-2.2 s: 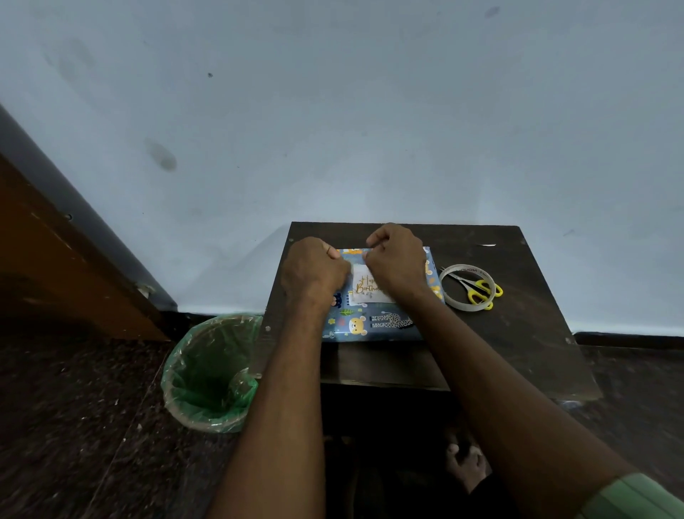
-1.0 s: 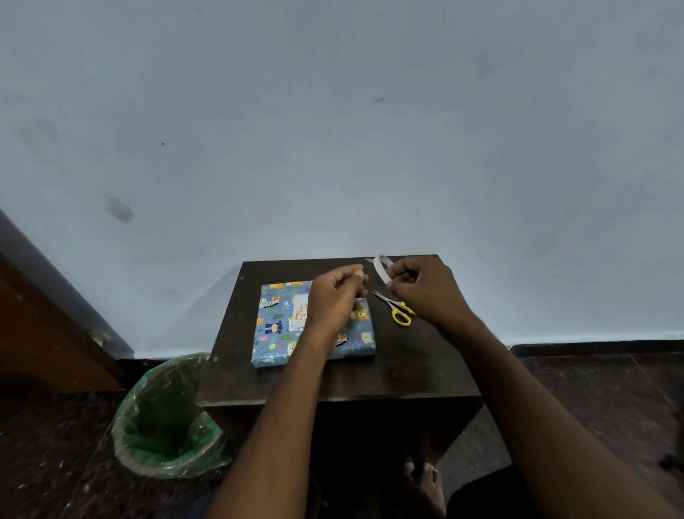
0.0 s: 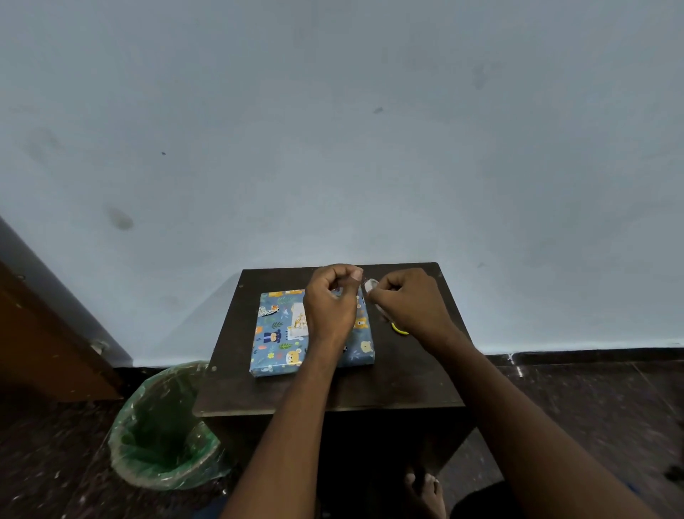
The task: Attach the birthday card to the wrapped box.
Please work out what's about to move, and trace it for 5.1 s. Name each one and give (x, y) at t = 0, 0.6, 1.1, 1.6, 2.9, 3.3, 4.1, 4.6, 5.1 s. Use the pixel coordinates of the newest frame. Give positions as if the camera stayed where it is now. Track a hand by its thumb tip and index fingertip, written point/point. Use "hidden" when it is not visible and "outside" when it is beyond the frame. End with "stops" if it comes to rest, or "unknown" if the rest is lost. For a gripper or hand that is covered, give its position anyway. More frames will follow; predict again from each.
roll of clear tape: (377, 296) (383, 315) (383, 312) (374, 313) stops
yellow-handled scissors: (398, 326) (398, 326) (398, 326) (398, 326) (391, 312) (394, 313) (402, 292) stops
left hand: (357, 273)/(358, 274) (363, 274)/(363, 269) (363, 273)/(366, 267) (363, 272)/(361, 271) (371, 293)/(370, 277) (370, 292)/(369, 274) (370, 292)/(370, 274) (374, 292)/(376, 275) (371, 292)/(361, 263)
right hand: (378, 296)/(380, 309) (372, 277)/(373, 282) (373, 269)/(374, 280) (365, 290)/(364, 290) (402, 318)/(391, 311) (407, 313)/(405, 304) (418, 308)/(404, 291) stops

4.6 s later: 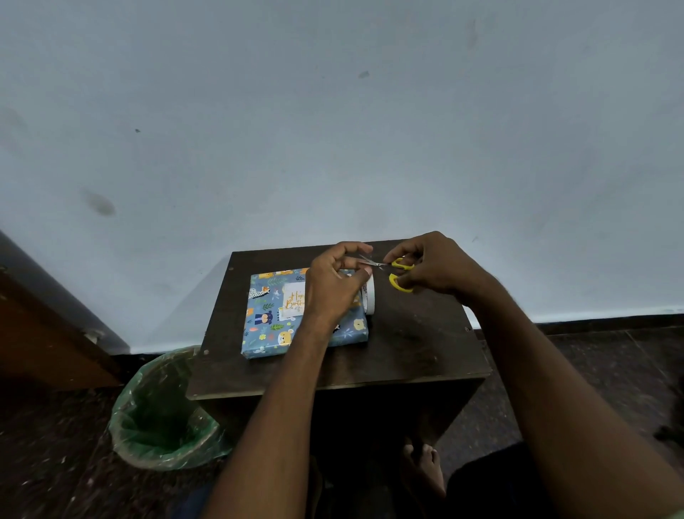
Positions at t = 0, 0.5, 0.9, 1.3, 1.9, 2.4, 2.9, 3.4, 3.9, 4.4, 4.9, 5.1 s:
roll of clear tape: (369, 293) (367, 293) (371, 288) (371, 297) (370, 282) (375, 301) (383, 298) stops
yellow-handled scissors: (391, 269) (394, 272) (386, 294) (388, 301) stops
small piece of clear tape: hidden (352, 246) (349, 245) (358, 245) (329, 258) (318, 272) (274, 294) (276, 295) (276, 300) (280, 308) (280, 312) (281, 314)
left hand: (365, 269)/(367, 252) (362, 269)/(351, 240) (363, 266)/(347, 241) (370, 266)/(354, 239) (357, 269)/(334, 257) (294, 290)/(315, 278) (254, 309)/(270, 296) (255, 311)/(273, 293) (272, 297)/(270, 304) (279, 309)/(273, 315) (275, 313)/(273, 318) (277, 314)/(271, 321)
right hand: (403, 283)/(391, 265) (406, 284)/(390, 269) (399, 287)/(398, 282) (377, 275)/(365, 268) (379, 263)/(363, 261) (364, 275)/(356, 274) (302, 301)/(287, 308) (280, 305)/(286, 308) (289, 311)/(303, 313) (300, 311)/(291, 316) (292, 316)/(309, 315) (292, 320)/(306, 318)

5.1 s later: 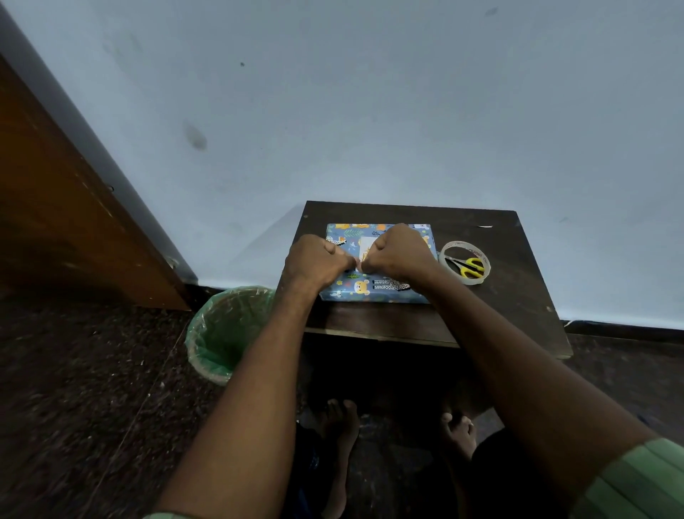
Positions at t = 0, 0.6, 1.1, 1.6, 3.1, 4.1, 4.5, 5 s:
roll of clear tape: (465, 262) (465, 262) (465, 262) (465, 262) (466, 275) (503, 286) (495, 262) (479, 254)
left hand: (354, 262)/(348, 268) (352, 258)/(348, 264) (353, 262)/(347, 267) (354, 264)/(326, 250) (449, 248)/(454, 236) (461, 265)/(460, 258) (470, 240)/(473, 241) (460, 228)/(460, 232)
right hand: (367, 270)/(382, 271) (375, 274)/(371, 268) (370, 266)/(372, 266) (368, 267)/(372, 265) (484, 273)/(483, 270) (513, 266)/(499, 267) (488, 244)/(474, 238) (481, 241)/(464, 236)

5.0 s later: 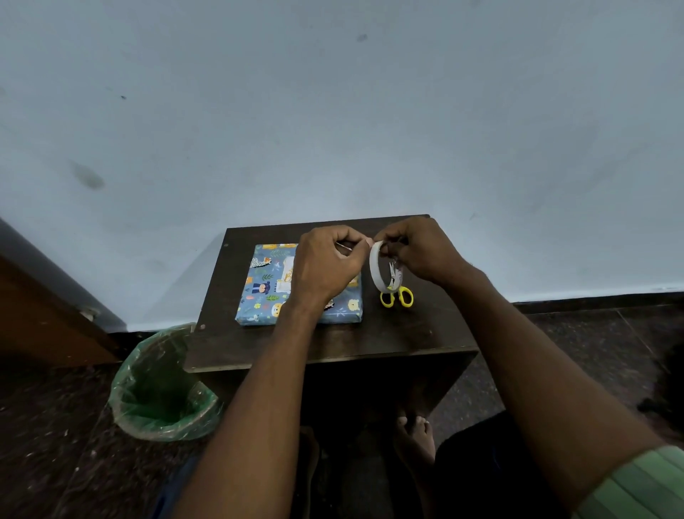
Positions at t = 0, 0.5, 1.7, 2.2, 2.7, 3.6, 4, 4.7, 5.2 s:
roll of clear tape: (385, 265) (384, 253) (378, 248) (378, 249) (410, 266) (444, 282) (417, 289) (440, 294) (502, 324)
yellow-handled scissors: (395, 290) (395, 290) (395, 290) (395, 290) (395, 290) (402, 300) (395, 299) (435, 317) (488, 342)
left hand: (367, 241)/(368, 245) (366, 246)/(368, 251) (367, 238)/(368, 241) (369, 238)/(370, 245) (369, 260)/(370, 265) (392, 295)/(390, 287) (388, 296)/(392, 284) (433, 310)/(433, 296) (429, 361)/(437, 359)
right hand: (393, 249)/(377, 247) (393, 238)/(375, 235) (389, 229)/(371, 223) (389, 230)/(370, 222) (429, 267)/(428, 273) (450, 280)/(453, 289) (415, 295)/(418, 299) (443, 295)/(450, 313) (498, 336)/(498, 340)

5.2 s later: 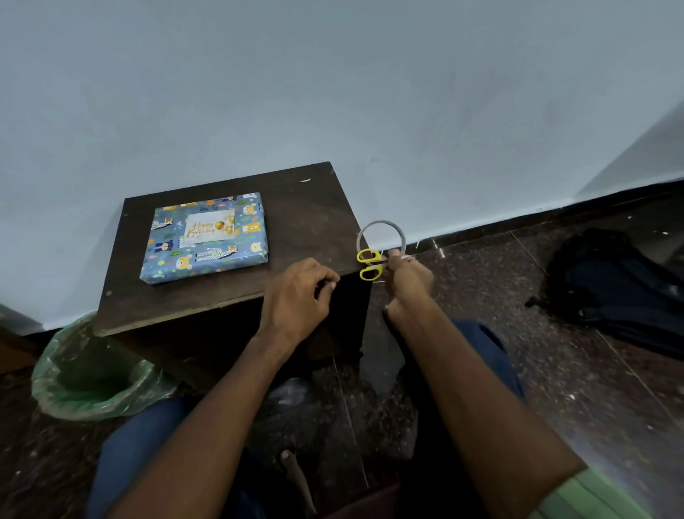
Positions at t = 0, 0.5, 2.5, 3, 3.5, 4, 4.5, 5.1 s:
roll of clear tape: (381, 242) (382, 262) (327, 299) hidden hidden hidden hidden hidden
yellow-handled scissors: (378, 262) (385, 283) (327, 309) (326, 308) (324, 303) (324, 303) hidden hidden
dark wooden cabinet door: (227, 342) (227, 342) (227, 342) (227, 342) (227, 342) (227, 342) (243, 341) (236, 340)
left hand: (329, 285)/(335, 282) (336, 295)/(342, 282) (326, 349)/(309, 328) (326, 351)/(314, 330) (325, 354)/(314, 332) (324, 332)/(306, 270) (315, 294)/(306, 247) (334, 271)/(317, 246)
right hand: (388, 256)/(386, 259) (396, 271)/(389, 278) (347, 317)/(334, 318) (357, 310)/(337, 308) (359, 314)/(342, 315) (412, 268)/(398, 273) (403, 263)/(380, 282) (387, 244)/(349, 253)

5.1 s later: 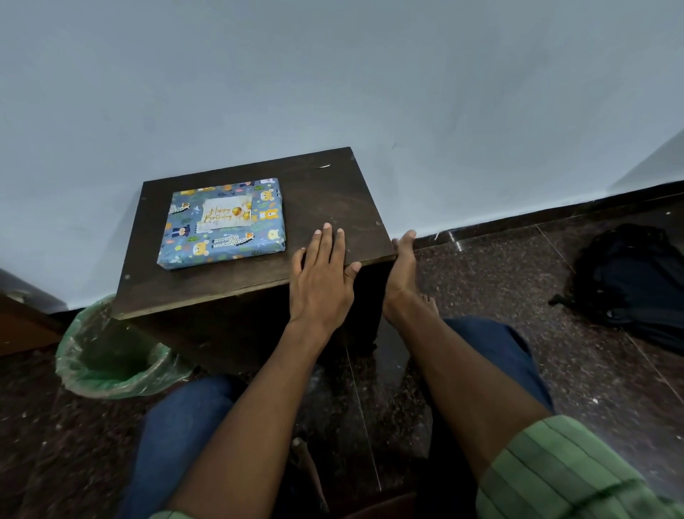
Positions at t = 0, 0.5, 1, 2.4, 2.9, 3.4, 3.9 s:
small white paper scrap: (325, 166) (325, 166) (325, 166) (315, 179) (288, 168) (165, 197) (60, 269)
left hand: (352, 258)/(335, 232) (330, 235)/(331, 213) (306, 176)/(305, 171) (302, 178)/(299, 164) (287, 164)/(287, 166) (157, 203)/(163, 198) (59, 273)/(58, 273)
right hand: (408, 232)/(368, 240) (350, 221)/(354, 201) (331, 167)/(329, 164) (331, 177)/(325, 174) (306, 170)/(299, 170) (179, 195)/(169, 188) (95, 252)/(73, 257)

